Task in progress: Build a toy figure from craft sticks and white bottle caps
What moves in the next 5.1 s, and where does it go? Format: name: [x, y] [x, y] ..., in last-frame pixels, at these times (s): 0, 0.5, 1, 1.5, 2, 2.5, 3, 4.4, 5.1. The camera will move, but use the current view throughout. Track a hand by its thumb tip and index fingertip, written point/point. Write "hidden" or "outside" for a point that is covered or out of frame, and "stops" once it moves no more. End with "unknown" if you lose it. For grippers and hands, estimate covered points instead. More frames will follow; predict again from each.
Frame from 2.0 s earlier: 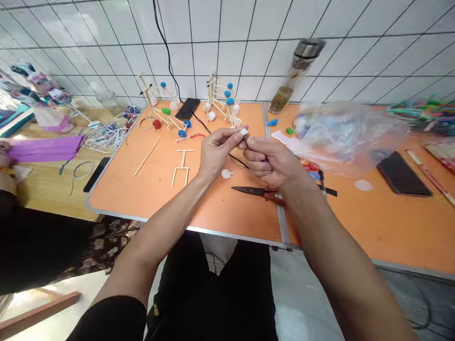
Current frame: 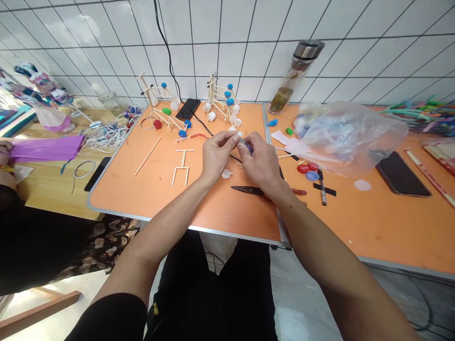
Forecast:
white bottle cap: [240, 134] [241, 130] [241, 132] [242, 132] [239, 138] [214, 127] [216, 130] [238, 136] [241, 136]
white bottle cap: [226, 173] [226, 173] [226, 173] [226, 173] [226, 173] [226, 173] [226, 173] [242, 139] [244, 139]
purple thread snips: [247, 146] [244, 141] [243, 142] [245, 143] [234, 162] [226, 177] [227, 202] stops
left hand: [244, 133]/[240, 135] [244, 132]/[243, 130] [244, 132]/[241, 133] [245, 134]/[244, 131] [245, 136]/[239, 139] [212, 118]/[211, 123] [212, 124]/[213, 126] [240, 131]/[238, 133] [243, 134]/[242, 133]
right hand: [235, 142]/[241, 148] [239, 134]/[241, 148] [238, 136]/[239, 150] [238, 137]/[241, 148] [233, 145]/[239, 150] [226, 183]/[230, 182] [236, 169]/[234, 169] [247, 144]/[245, 148] [247, 142]/[244, 148]

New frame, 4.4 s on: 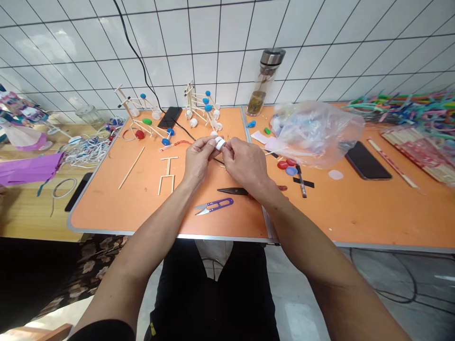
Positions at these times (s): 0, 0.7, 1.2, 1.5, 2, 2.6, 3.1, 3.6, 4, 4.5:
left hand: [218, 136]/[217, 139] [221, 139]/[220, 138] [219, 138]/[217, 138] [221, 140]/[219, 138] [223, 143]/[217, 142] [222, 141]/[219, 138] [222, 142]/[221, 136] [223, 144]/[220, 140] [223, 145]/[220, 141] [219, 140]/[217, 139]
right hand: [227, 148]/[226, 152] [227, 147]/[226, 152] [221, 146]/[223, 136] [221, 146]/[218, 138] [219, 146]/[218, 140] [226, 143]/[224, 147] [226, 144]/[225, 152] [225, 147]/[226, 155] [224, 146]/[228, 155] [221, 145]/[220, 151]

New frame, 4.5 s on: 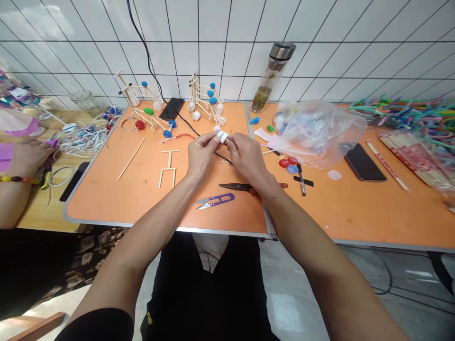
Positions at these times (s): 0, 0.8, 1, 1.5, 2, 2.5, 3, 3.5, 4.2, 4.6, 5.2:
white bottle cap: [220, 135] [222, 140] [221, 141] [221, 136] [222, 135] [220, 134] [213, 129] [203, 123] [202, 124] [198, 122] [201, 124]
white bottle cap: [224, 137] [226, 142] [225, 142] [224, 139] [226, 138] [225, 137] [226, 135] [220, 145] [213, 165] stops
purple thread snips: [216, 200] [216, 200] [216, 200] [216, 200] [216, 200] [216, 200] [216, 200] [216, 200] [216, 200] [208, 200] [222, 146]
left hand: [224, 134]/[221, 132] [227, 139]/[224, 138] [227, 138]/[223, 139] [225, 138]/[223, 133] [228, 140]/[222, 131] [226, 136]/[220, 133] [210, 129]/[212, 129] [202, 122]/[203, 123] [199, 123]/[200, 122] [196, 121]/[197, 119] [197, 122]/[201, 114]
right hand: [226, 139]/[224, 145] [226, 142]/[227, 152] [229, 144]/[225, 149] [224, 142]/[225, 150] [227, 142]/[221, 143] [221, 139]/[224, 143] [225, 138]/[225, 141] [223, 147]/[221, 150] [215, 197]/[217, 193] [217, 198]/[221, 203] [217, 141]/[221, 152]

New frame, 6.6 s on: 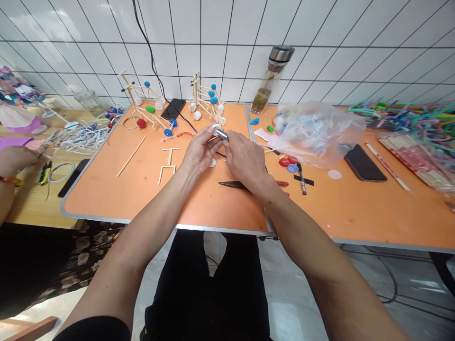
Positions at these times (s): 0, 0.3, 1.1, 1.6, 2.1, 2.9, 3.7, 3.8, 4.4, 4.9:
white bottle cap: [215, 129] [218, 129] [222, 130] [222, 130] [221, 128] [221, 131] [225, 126] stops
left hand: [214, 127]/[216, 125] [218, 127]/[217, 126] [224, 131]/[222, 127] [224, 132]/[222, 128] [224, 129]/[223, 126] [226, 130]/[222, 131] [227, 128]/[225, 127] [226, 128]/[225, 125] [228, 122]/[224, 125] [227, 125]/[224, 128]
right hand: [227, 144]/[225, 137] [229, 143]/[226, 142] [227, 142]/[225, 143] [224, 140]/[222, 145] [221, 135]/[221, 146] [223, 142]/[222, 146] [220, 137]/[221, 147] [224, 133]/[223, 143] [224, 133]/[224, 142] [220, 135]/[220, 146]

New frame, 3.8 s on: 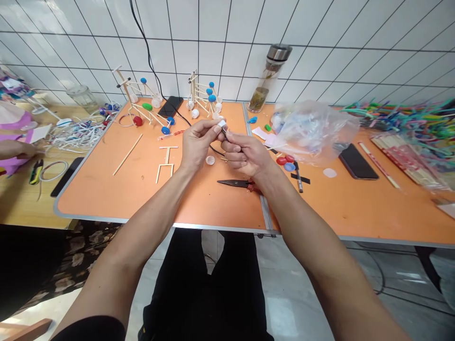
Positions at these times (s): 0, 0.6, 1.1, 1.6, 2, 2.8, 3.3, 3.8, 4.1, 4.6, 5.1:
right hand: [224, 130]/[223, 141] [224, 130]/[224, 140] [220, 133]/[219, 144] [224, 131]/[222, 142] [221, 141]/[219, 142] [225, 129]/[225, 141] [223, 133]/[220, 145] [223, 131]/[226, 141] stops

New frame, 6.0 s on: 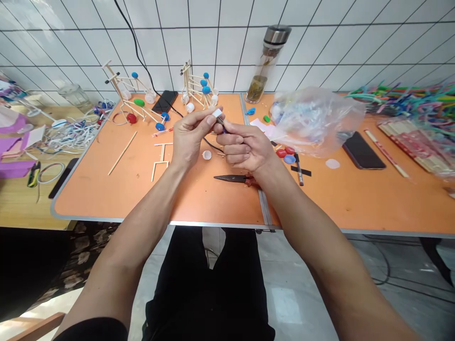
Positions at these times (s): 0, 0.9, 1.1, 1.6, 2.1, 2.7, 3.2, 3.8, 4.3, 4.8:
left hand: [219, 113]/[217, 111] [220, 120]/[217, 123] [219, 116]/[216, 116] [219, 118]/[216, 120] [219, 118]/[216, 118] [221, 115]/[218, 116] stops
right hand: [216, 120]/[216, 133] [215, 133]/[215, 138] [216, 122]/[216, 133] [214, 123]/[215, 138] [212, 124]/[213, 137] stops

